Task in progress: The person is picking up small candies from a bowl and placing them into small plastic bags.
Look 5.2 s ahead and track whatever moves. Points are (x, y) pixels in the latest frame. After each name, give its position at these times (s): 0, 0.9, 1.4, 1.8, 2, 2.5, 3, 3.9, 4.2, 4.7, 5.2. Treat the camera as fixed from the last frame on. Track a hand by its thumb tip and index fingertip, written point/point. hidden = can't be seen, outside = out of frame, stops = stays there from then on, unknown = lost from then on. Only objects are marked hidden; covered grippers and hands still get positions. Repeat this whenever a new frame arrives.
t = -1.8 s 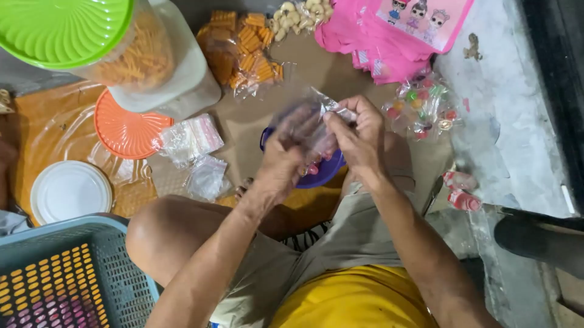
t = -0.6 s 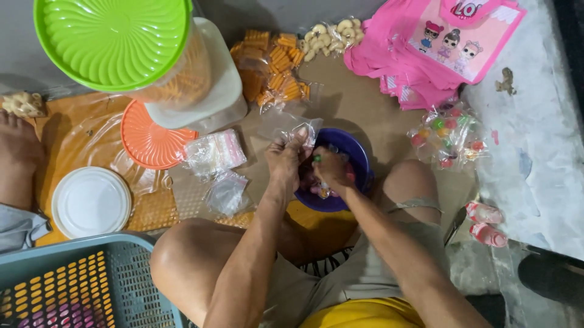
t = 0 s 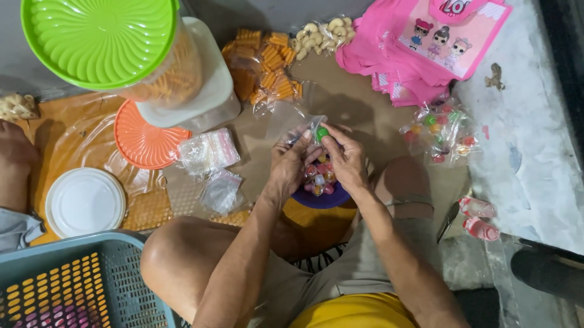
small clear zip bag: (294, 124) (301, 129) (293, 129) (292, 127) (295, 127) (293, 125) (280, 126) (293, 128) (292, 127) (295, 128) (297, 125)
green candy: (322, 133) (316, 134) (294, 130) (291, 126) (291, 127) (293, 128) (279, 130) (294, 132) (293, 131) (292, 129) (292, 125)
white candy: hidden hidden hidden (333, 135) (324, 132) hidden hidden hidden hidden hidden (295, 137)
red candy: hidden hidden hidden hidden hidden hidden hidden (312, 136) (310, 137) (305, 132) (306, 125)
left hand: (313, 128)/(311, 129) (313, 129)/(306, 127) (309, 123)/(298, 120) (301, 120)/(295, 122) (305, 122)/(298, 122) (305, 123)/(298, 124) (290, 122)/(291, 128) (309, 125)/(306, 128) (312, 129)/(304, 133) (315, 127)/(309, 129) (315, 128)/(310, 129)
right hand: (323, 137)/(322, 123) (321, 142)/(320, 136) (313, 175)/(323, 172) (332, 141)/(342, 134) (320, 137)/(333, 132) (309, 145)/(307, 141) (305, 177)/(301, 172) (318, 143)/(318, 139) (315, 144)/(316, 136) (310, 144)/(313, 139) (318, 138)/(323, 134)

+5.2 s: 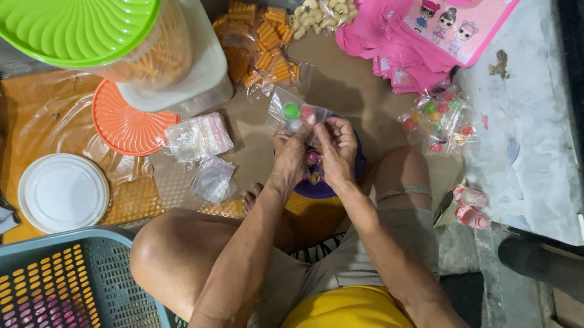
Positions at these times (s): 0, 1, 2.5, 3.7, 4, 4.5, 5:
small clear zip bag: (297, 111) (332, 135) (331, 147) (335, 143) (354, 147) (456, 101) (455, 101)
green candy: (292, 111) (323, 147) (325, 155) hidden hidden (456, 94) (455, 107)
white candy: (296, 125) (337, 141) (338, 150) (361, 153) (366, 154) hidden hidden
red candy: (308, 112) (341, 162) (341, 163) hidden hidden (470, 91) (469, 93)
left hand: (319, 116)/(312, 116) (326, 120)/(328, 126) (334, 130)/(335, 138) (321, 129)/(316, 124) (341, 136)/(336, 128) (374, 146)/(355, 133) (204, 178)/(203, 177)
right hand: (320, 126)/(325, 121) (356, 120)/(369, 112) (340, 128)/(356, 120) (353, 136)/(367, 131) (384, 136)/(396, 134) (479, 122)/(497, 128) (437, 161)/(437, 162)

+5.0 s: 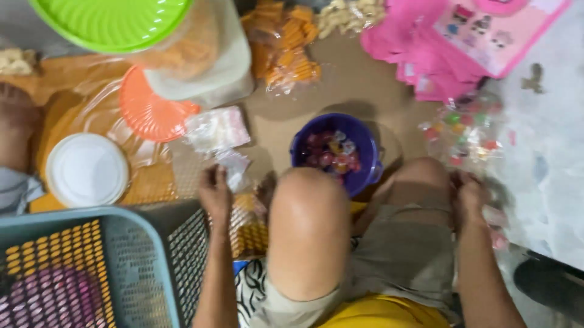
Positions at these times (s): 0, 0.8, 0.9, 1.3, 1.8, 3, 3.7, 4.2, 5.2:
small clear zip bag: hidden (232, 166) (232, 166) (232, 142) (369, 138) (324, 130) (326, 128) (320, 126) (314, 118)
left hand: (221, 169)/(220, 167) (221, 172)/(211, 172) (219, 173)/(214, 172) (222, 134)/(223, 127) (361, 111)/(338, 45) (328, 116)/(322, 127) (341, 119)/(337, 125) (350, 119)/(336, 114) (330, 103)/(315, 108)
right hand: (458, 173)/(458, 174) (461, 175)/(465, 178) (474, 175)/(480, 175) (358, 149)/(360, 142) (389, 133)/(415, 123) (351, 147)/(356, 131) (348, 137)/(359, 125) (339, 125)/(342, 124) (366, 124)/(375, 111)

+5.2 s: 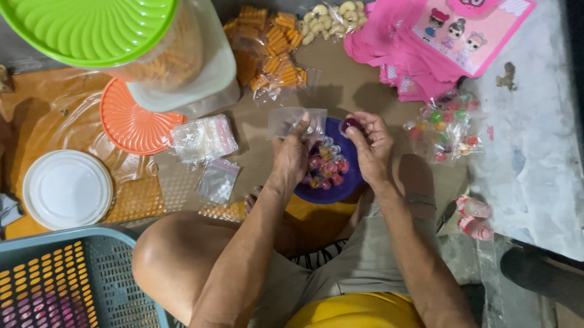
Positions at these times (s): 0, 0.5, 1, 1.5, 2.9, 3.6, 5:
small clear zip bag: (297, 124) (308, 120) (293, 115) (296, 116) (300, 115) (303, 114) (336, 149)
dark purple candy: (349, 125) (320, 125) (311, 126) (302, 127) (304, 122) hidden (339, 157)
pink candy: hidden hidden hidden (342, 135) (322, 129) (314, 117) (337, 147)
left hand: (313, 109)/(299, 114) (320, 114)/(319, 117) (314, 114)/(307, 115) (302, 106)/(305, 113) (327, 119)/(316, 115) (316, 116)/(302, 126) (340, 133)/(340, 136)
right hand: (349, 128)/(356, 114) (318, 134)/(321, 128) (325, 165)/(322, 162) (350, 131)/(350, 130) (323, 128)/(325, 124) (326, 123)/(326, 121) (363, 133)/(376, 130)

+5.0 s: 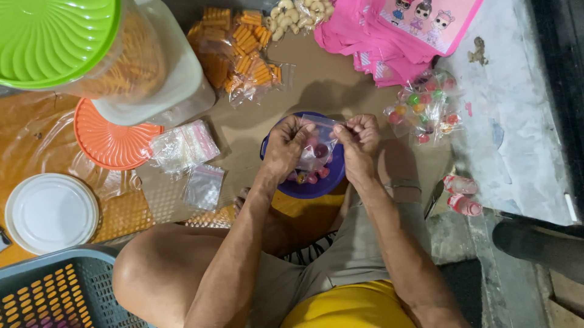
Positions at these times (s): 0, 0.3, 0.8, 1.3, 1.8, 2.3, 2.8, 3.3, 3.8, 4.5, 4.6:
small clear zip bag: (316, 143) (315, 147) (317, 148) (320, 153) (324, 152) (327, 144) (324, 142) (325, 147) (420, 86) stops
dark purple candy: (320, 150) (319, 151) (323, 154) (326, 158) (323, 157) (327, 157) (324, 156) (370, 122) (419, 86) stops
pink candy: (312, 141) (312, 142) (318, 145) (320, 150) (323, 155) (325, 160) (324, 155) hidden hidden hidden hidden
left hand: (313, 127)/(314, 130) (314, 126)/(317, 129) (318, 130)/(321, 133) (328, 140)/(330, 144) (325, 143)/(327, 144) (326, 137)/(328, 139) (320, 130)/(319, 131) (327, 126)/(329, 136) (365, 122)/(356, 118) (199, 195)/(185, 198) (207, 194)/(185, 197)
right hand: (337, 124)/(350, 120) (333, 126)/(348, 121) (335, 130)/(351, 125) (334, 137)/(352, 129) (344, 144)/(361, 138) (354, 144)/(374, 139) (354, 143)/(373, 141) (342, 149)/(343, 143) (440, 125)/(438, 124) (383, 157)/(385, 153) (382, 156)/(387, 150)

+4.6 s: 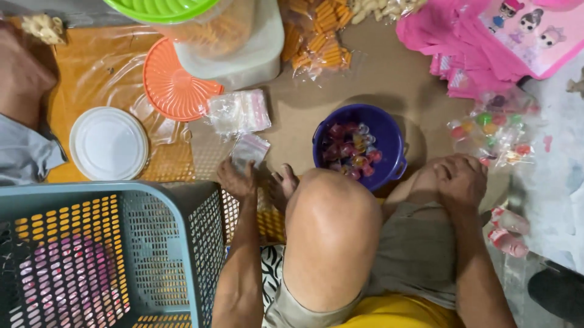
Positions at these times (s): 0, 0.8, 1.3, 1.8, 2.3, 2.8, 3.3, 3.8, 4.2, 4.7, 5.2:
small clear zip bag: (249, 151) (264, 128) (385, 64) (396, 111) (342, 96) (350, 98) (346, 103) (357, 110) (355, 107) (351, 98) (352, 101)
pinkish red candy: hidden hidden hidden hidden hidden hidden (379, 117) (370, 116) (366, 108) (364, 99) (366, 98)
left hand: (253, 159)/(230, 157) (267, 137)/(266, 137) (358, 59)/(310, 17) (432, 138)/(412, 122) (357, 104)/(348, 104) (370, 108)/(358, 111) (367, 105)/(356, 111) (391, 119)/(371, 109) (387, 108)/(369, 96) (377, 106)/(364, 96) (373, 98)/(363, 95)
right hand: (440, 166)/(447, 161) (385, 145)/(381, 144) (408, 101)/(408, 105) (418, 138)/(420, 142) (352, 143)/(355, 141) (343, 148)/(346, 149) (374, 123)/(383, 111) (372, 120)/(370, 107) (392, 111)/(392, 113) (346, 150)/(348, 140) (398, 118)/(414, 108)

